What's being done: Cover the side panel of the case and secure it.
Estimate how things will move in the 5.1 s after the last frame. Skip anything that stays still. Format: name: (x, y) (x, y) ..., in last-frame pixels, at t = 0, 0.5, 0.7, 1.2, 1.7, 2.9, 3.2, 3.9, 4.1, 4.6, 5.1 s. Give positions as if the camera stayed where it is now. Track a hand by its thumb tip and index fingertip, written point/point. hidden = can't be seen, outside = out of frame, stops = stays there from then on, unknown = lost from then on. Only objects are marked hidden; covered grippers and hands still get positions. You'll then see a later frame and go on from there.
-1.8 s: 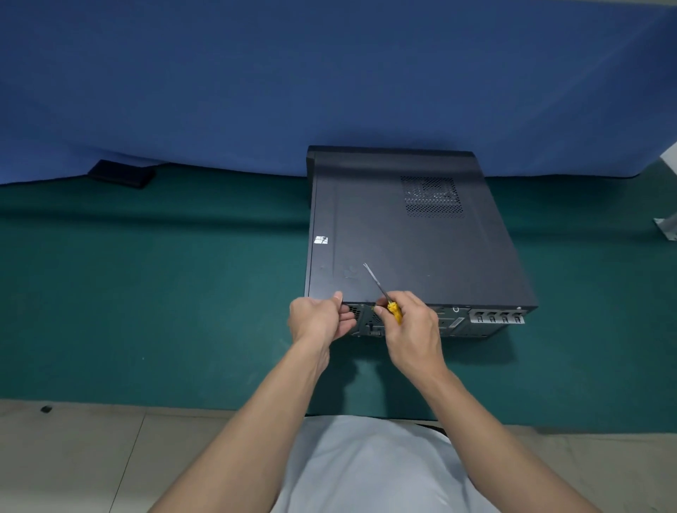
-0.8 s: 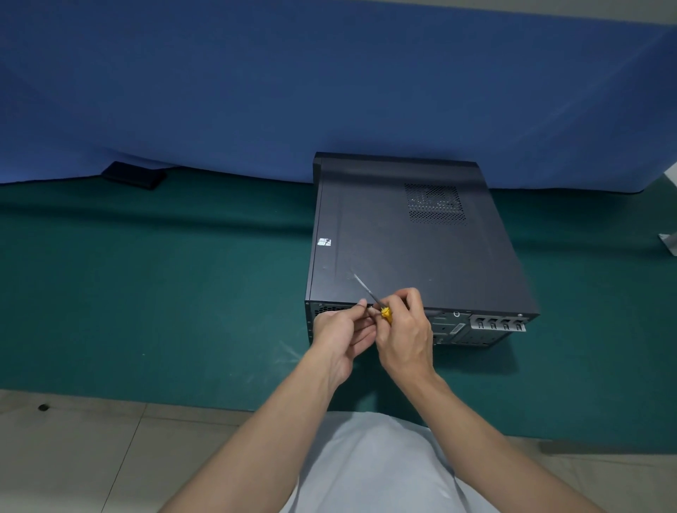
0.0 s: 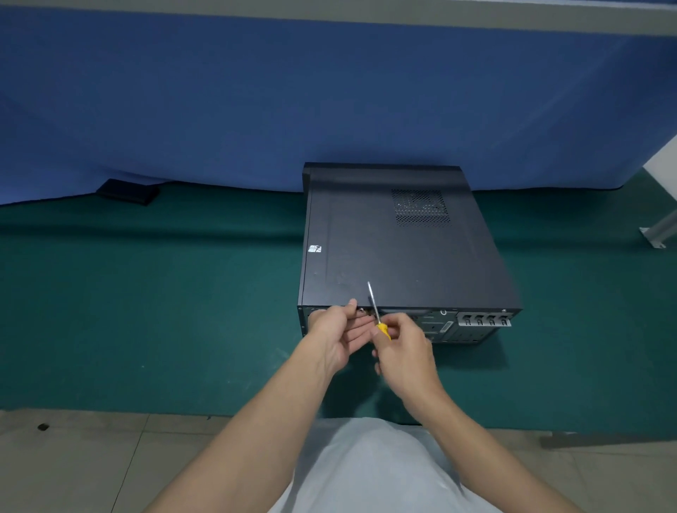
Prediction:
yellow-handled screwdriver: (381, 326) (372, 350) (374, 349) (366, 351) (370, 353) (374, 352) (371, 350) stops
left hand: (361, 306)/(367, 316) (363, 306)/(369, 317) (364, 307)/(369, 316) (364, 310)/(368, 320) (369, 317)/(370, 319) (374, 320)/(371, 320) (368, 322)/(370, 317) (374, 323)/(371, 322) stops
right hand: (374, 326)/(376, 323) (370, 350)/(361, 354) (370, 349)/(361, 354) (365, 352)/(359, 350) (363, 348)/(365, 350) (368, 351)/(365, 377) (371, 343)/(359, 351) (366, 345)/(362, 370) (372, 338)/(366, 344) (366, 344)/(362, 356) (368, 346)/(362, 353)

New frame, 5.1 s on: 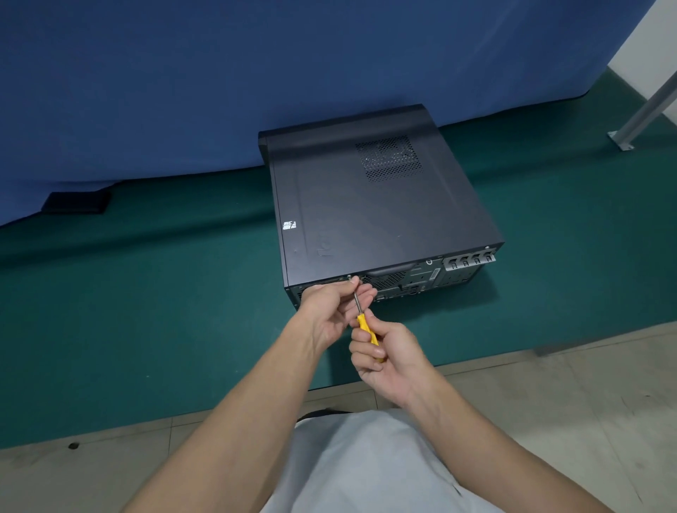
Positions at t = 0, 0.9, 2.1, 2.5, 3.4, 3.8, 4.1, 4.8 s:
yellow-handled screwdriver: (362, 316) (364, 315) (362, 320) (363, 317) (361, 319) (460, 277) (513, 209) (461, 176)
left hand: (363, 284)/(364, 286) (331, 260)/(349, 284) (329, 263)/(353, 284) (329, 263)/(353, 284) (326, 265)/(350, 285) (373, 251)/(365, 260) (435, 212)/(417, 194) (444, 178)/(421, 167)
right hand: (361, 312)/(356, 321) (362, 309)/(357, 326) (361, 311)/(353, 325) (353, 311)/(358, 332) (362, 306)/(354, 317) (459, 263)/(446, 280) (499, 205)/(502, 217) (455, 179)/(457, 179)

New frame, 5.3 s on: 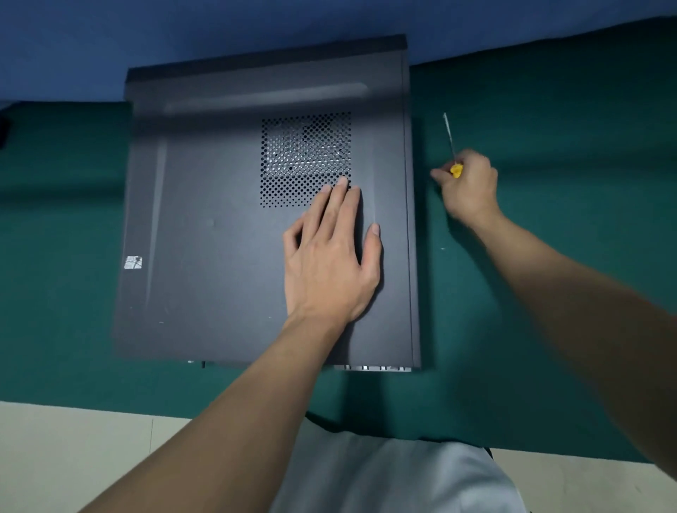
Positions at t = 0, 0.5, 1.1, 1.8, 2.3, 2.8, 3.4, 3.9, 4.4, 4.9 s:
yellow-handled screwdriver: (456, 167) (505, 294) (437, 397) (398, 386) (393, 403) (400, 393) (402, 393) (407, 384) (408, 385) (398, 388)
small metal screw: (432, 172) (446, 294) (395, 378) (375, 372) (372, 381) (379, 376) (381, 374) (376, 370) stops
left hand: (371, 226)/(350, 189) (371, 259)/(358, 218) (362, 369)/(355, 299) (374, 376)/(386, 377) (371, 378)/(379, 378) (376, 378)/(382, 379) (378, 382)/(385, 376) (377, 390)/(382, 378) (375, 392)/(385, 377) (376, 386)/(385, 375)
right hand: (436, 170)/(443, 171) (451, 277)/(455, 285) (402, 379)/(398, 381) (387, 380)/(382, 373) (385, 394)/(379, 377) (394, 385)/(388, 371) (398, 383)/(387, 369) (382, 369)/(384, 361) (382, 368)/(380, 366) (384, 375)/(380, 366)

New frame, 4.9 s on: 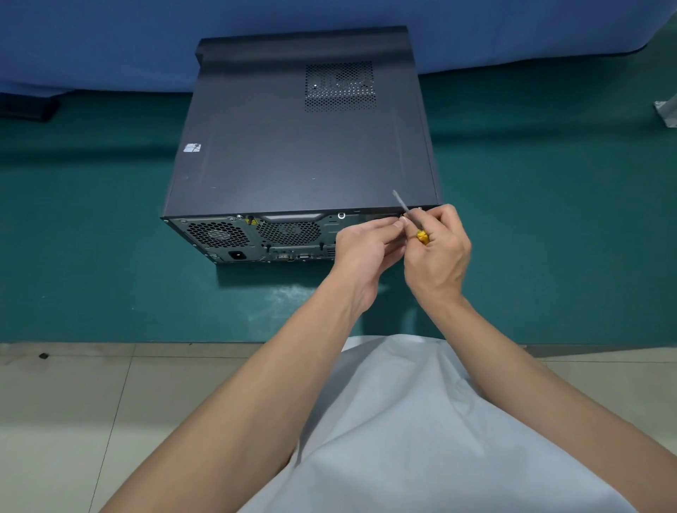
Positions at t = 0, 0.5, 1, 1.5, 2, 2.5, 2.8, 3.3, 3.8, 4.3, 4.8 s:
yellow-handled screwdriver: (421, 234) (426, 226) (421, 272) (414, 263) stops
left hand: (403, 230)/(409, 224) (401, 205)/(404, 218) (403, 203)/(402, 223) (407, 203)/(405, 224) (405, 202)/(408, 223) (409, 231)/(413, 228) (416, 227)/(408, 226) stops
right hand: (409, 220)/(405, 217) (408, 213)/(416, 220) (416, 268)/(404, 275) (412, 261)/(393, 267) (410, 258)/(400, 275) (416, 253)/(404, 261) (408, 258)/(397, 278) (407, 258)/(401, 277) (405, 258)/(397, 277) (412, 256)/(399, 274) (414, 256)/(401, 267)

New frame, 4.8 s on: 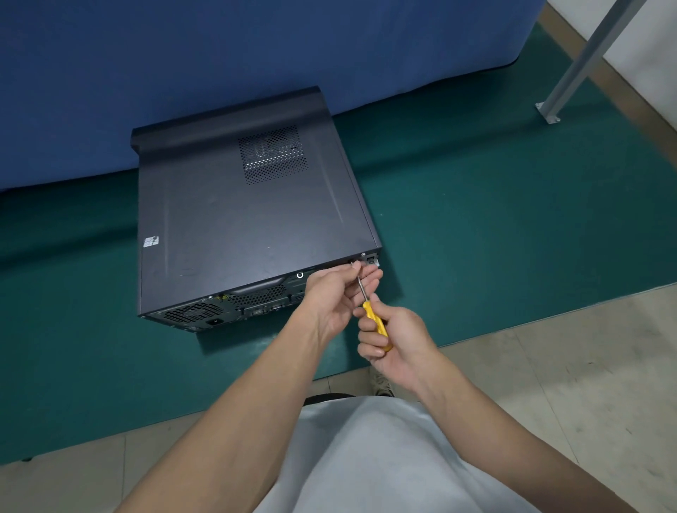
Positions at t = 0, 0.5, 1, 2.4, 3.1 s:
yellow-handled screwdriver: (367, 303) (367, 301) (365, 304) (425, 210) (378, 199)
left hand: (363, 268)/(368, 268) (360, 269)/(365, 268) (360, 254)/(363, 267) (314, 174)/(289, 159) (311, 170)/(286, 158)
right hand: (367, 296)/(357, 310) (364, 290)/(357, 302) (363, 295)/(358, 310) (423, 203)/(426, 226) (377, 197)/(389, 197)

